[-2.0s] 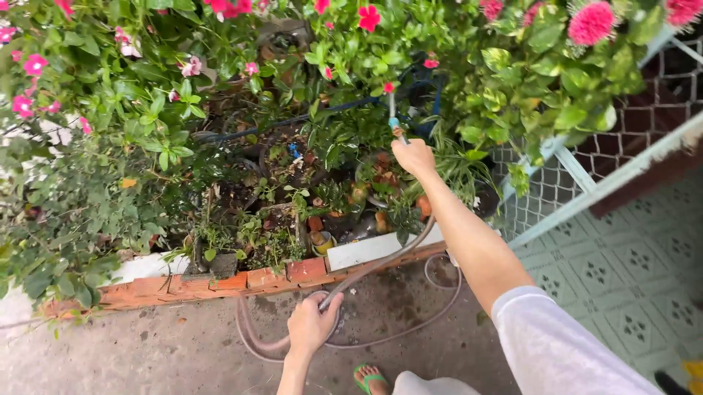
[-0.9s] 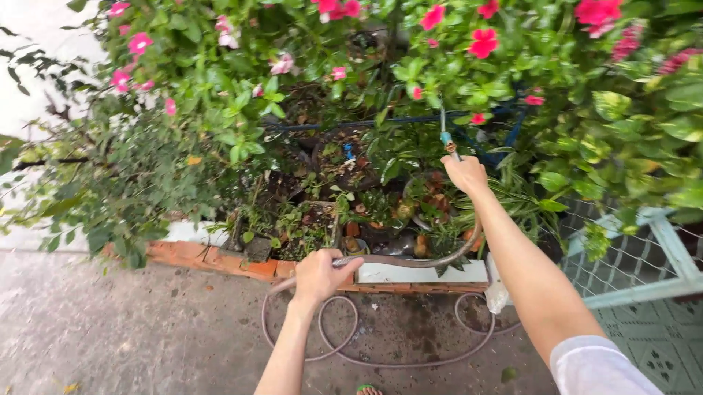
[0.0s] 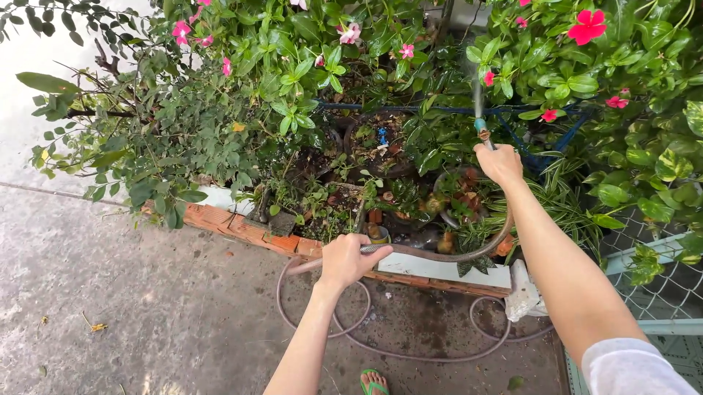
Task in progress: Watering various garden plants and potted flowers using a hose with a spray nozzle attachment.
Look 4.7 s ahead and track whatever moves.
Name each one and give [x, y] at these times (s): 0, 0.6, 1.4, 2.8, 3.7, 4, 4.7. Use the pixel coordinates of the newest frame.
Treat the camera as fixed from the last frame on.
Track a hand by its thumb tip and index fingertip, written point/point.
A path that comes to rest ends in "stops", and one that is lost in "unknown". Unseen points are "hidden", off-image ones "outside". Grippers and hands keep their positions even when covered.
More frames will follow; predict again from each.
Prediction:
teal spray nozzle: [483, 134] [473, 129] [493, 107] [384, 173] [392, 122] [378, 159] [382, 200]
long pinkish-brown garden hose: [398, 249] [401, 255] [409, 256] [390, 292] [400, 280] [404, 291] [400, 307]
left hand: [391, 252]/[369, 261] [387, 257]/[367, 269] [392, 259]/[370, 272] [385, 293]/[356, 306] [381, 290]/[360, 303] [386, 295]/[364, 309] [385, 309]/[360, 318]
right hand: [476, 148]/[480, 156] [470, 145]/[473, 158] [486, 123]/[492, 138] [386, 181]/[401, 192] [394, 130]/[409, 130] [378, 171]/[393, 166] [390, 215]/[396, 202]

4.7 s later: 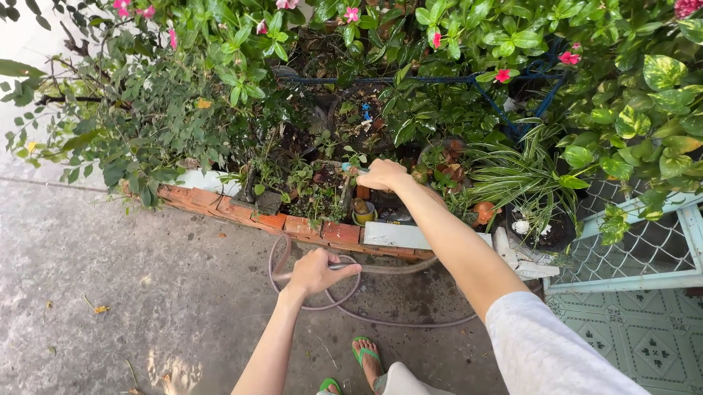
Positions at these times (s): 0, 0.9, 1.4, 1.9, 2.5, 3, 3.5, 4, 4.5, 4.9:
teal spray nozzle: [354, 170] [202, 300] outside outside outside outside outside outside outside outside
long pinkish-brown garden hose: [371, 269] [309, 368] outside outside outside outside outside outside outside outside
left hand: [357, 271]/[334, 281] [303, 388]/outside outside outside outside outside outside outside outside outside
right hand: [361, 183]/[370, 172] [208, 323]/[218, 296] outside outside outside outside outside outside outside outside

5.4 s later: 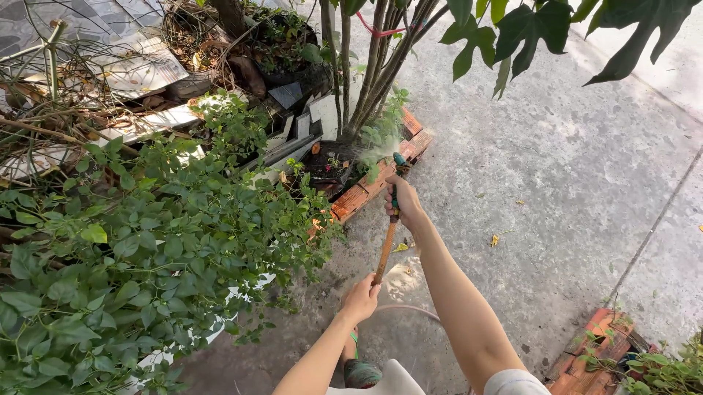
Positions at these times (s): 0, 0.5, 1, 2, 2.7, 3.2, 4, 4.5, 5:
teal spray nozzle: [400, 170] [403, 160] [386, 147] [385, 121] [385, 121] [357, 148] [285, 100] [283, 69] [278, 121]
long pinkish-brown garden hose: [379, 274] [382, 265] [377, 245] [369, 207] [368, 210] [355, 238] [320, 219] [315, 196] [321, 229]
left hand: [377, 286]/[381, 283] [381, 276]/[381, 269] [377, 259]/[376, 256] [369, 216]/[369, 216] [368, 218]/[369, 221] [355, 247]/[356, 249] [325, 229]/[322, 222] [320, 206]/[318, 201] [325, 242]/[328, 240]
right hand: [385, 180]/[391, 191] [389, 168]/[395, 180] [375, 155]/[384, 161] [376, 127]/[381, 130] [375, 128]/[379, 132] [346, 152]/[353, 158] [277, 116]/[284, 125] [274, 87]/[280, 94] [265, 137]/[280, 147]

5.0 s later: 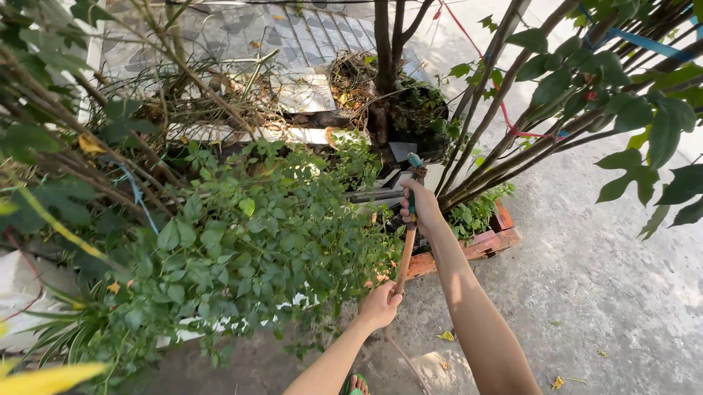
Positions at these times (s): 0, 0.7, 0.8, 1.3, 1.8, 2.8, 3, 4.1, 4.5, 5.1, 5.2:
teal spray nozzle: [416, 174] [197, 358] [160, 387] outside outside [45, 332] [72, 330] [113, 290] [110, 288] [105, 286] [96, 290]
long pinkish-brown garden hose: [400, 281] outside outside outside outside outside outside [102, 370] [104, 361] [111, 369] [107, 376]
left hand: [400, 295]/[402, 294] outside outside outside outside [32, 306]/[66, 317] [70, 309]/[93, 318] [92, 378]/[103, 384] [94, 367]/[107, 371] [102, 377]/[111, 383] [99, 384]/[108, 389]
right hand: [399, 182]/[408, 196] [183, 377]/outside outside outside outside [24, 344]/[24, 358] [52, 340]/[53, 352] [106, 300]/[97, 308] [111, 287]/[106, 294] [98, 295]/[89, 305] [84, 305]/[81, 310]

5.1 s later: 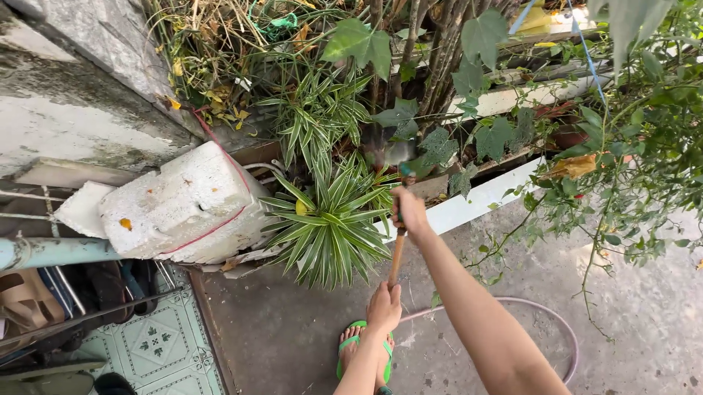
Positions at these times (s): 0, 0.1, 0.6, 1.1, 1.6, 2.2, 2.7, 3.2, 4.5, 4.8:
teal spray nozzle: [405, 182] [386, 188] [332, 220] [483, 197] [540, 226] [621, 255] [634, 209] [601, 207] [674, 210] [680, 213]
long pinkish-brown garden hose: [393, 276] [387, 283] [368, 309] [426, 285] [477, 310] [539, 340] [575, 277] [574, 267] [594, 280] [595, 288]
left hand: [396, 285]/[395, 290] [391, 292]/[390, 296] [377, 315]/[377, 320] [431, 296]/[421, 295] [477, 324]/[471, 329] [545, 357]/[538, 358] [581, 286]/[572, 295] [582, 276]/[571, 287] [606, 289]/[583, 291] [606, 299]/[585, 303]
right hand: [390, 194]/[393, 206] [372, 207]/[375, 213] [325, 237]/[335, 245] [465, 201]/[464, 214] [525, 226]/[527, 246] [604, 263]/[612, 277] [625, 207]/[637, 214] [609, 182]/[591, 201] [668, 197]/[673, 213] [670, 211]/[678, 220]

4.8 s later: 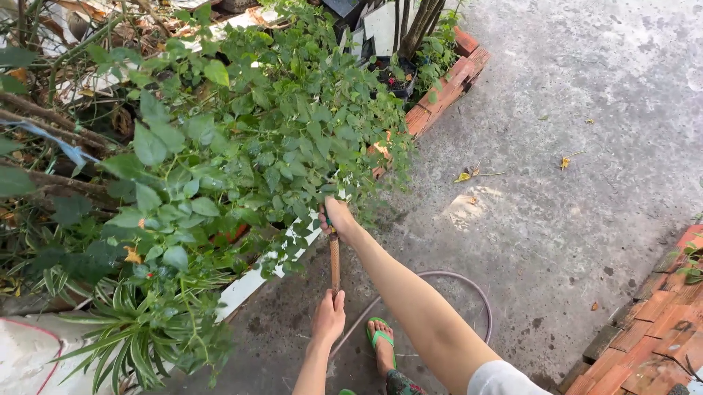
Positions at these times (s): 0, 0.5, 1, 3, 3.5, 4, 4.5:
teal spray nozzle: [328, 205] [344, 245] [373, 250] [508, 55] [560, 34] [529, 25] [508, 30]
long pinkish-brown garden hose: [335, 285] [350, 336] [351, 353] [436, 209] [462, 187] [455, 175] [439, 180]
left hand: [338, 293]/[339, 300] [358, 346]/[352, 351] [360, 371]/[341, 352] [442, 218]/[427, 233] [469, 192]/[449, 212] [465, 179]/[443, 197] [449, 183]/[426, 194]
right hand: [323, 206]/[325, 213] [328, 256]/[340, 271] [352, 270]/[372, 290] [491, 69]/[496, 83] [539, 47]/[548, 56] [513, 35]/[520, 45] [491, 42]/[499, 52]

